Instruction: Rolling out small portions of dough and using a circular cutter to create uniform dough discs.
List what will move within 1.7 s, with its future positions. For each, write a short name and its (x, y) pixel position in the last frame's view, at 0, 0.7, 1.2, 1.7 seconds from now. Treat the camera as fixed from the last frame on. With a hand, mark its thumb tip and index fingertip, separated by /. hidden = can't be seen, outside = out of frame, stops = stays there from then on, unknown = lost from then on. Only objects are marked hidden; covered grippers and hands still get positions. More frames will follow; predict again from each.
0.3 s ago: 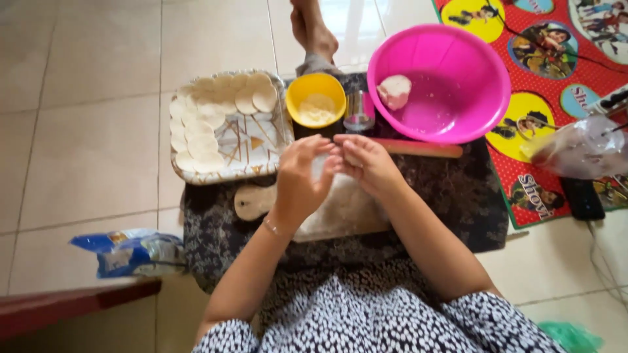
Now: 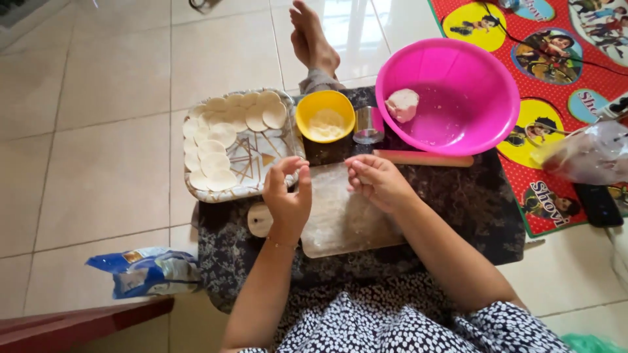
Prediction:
small dough ball: (364, 178) (361, 191) (374, 181) hidden
left hand: (309, 168)/(300, 159) (290, 167)/(292, 160) (291, 166)/(293, 159) (343, 147)/(341, 137)
right hand: (356, 162)/(349, 163) (360, 175)/(352, 177) (379, 154)/(366, 175) (394, 147)/(386, 181)

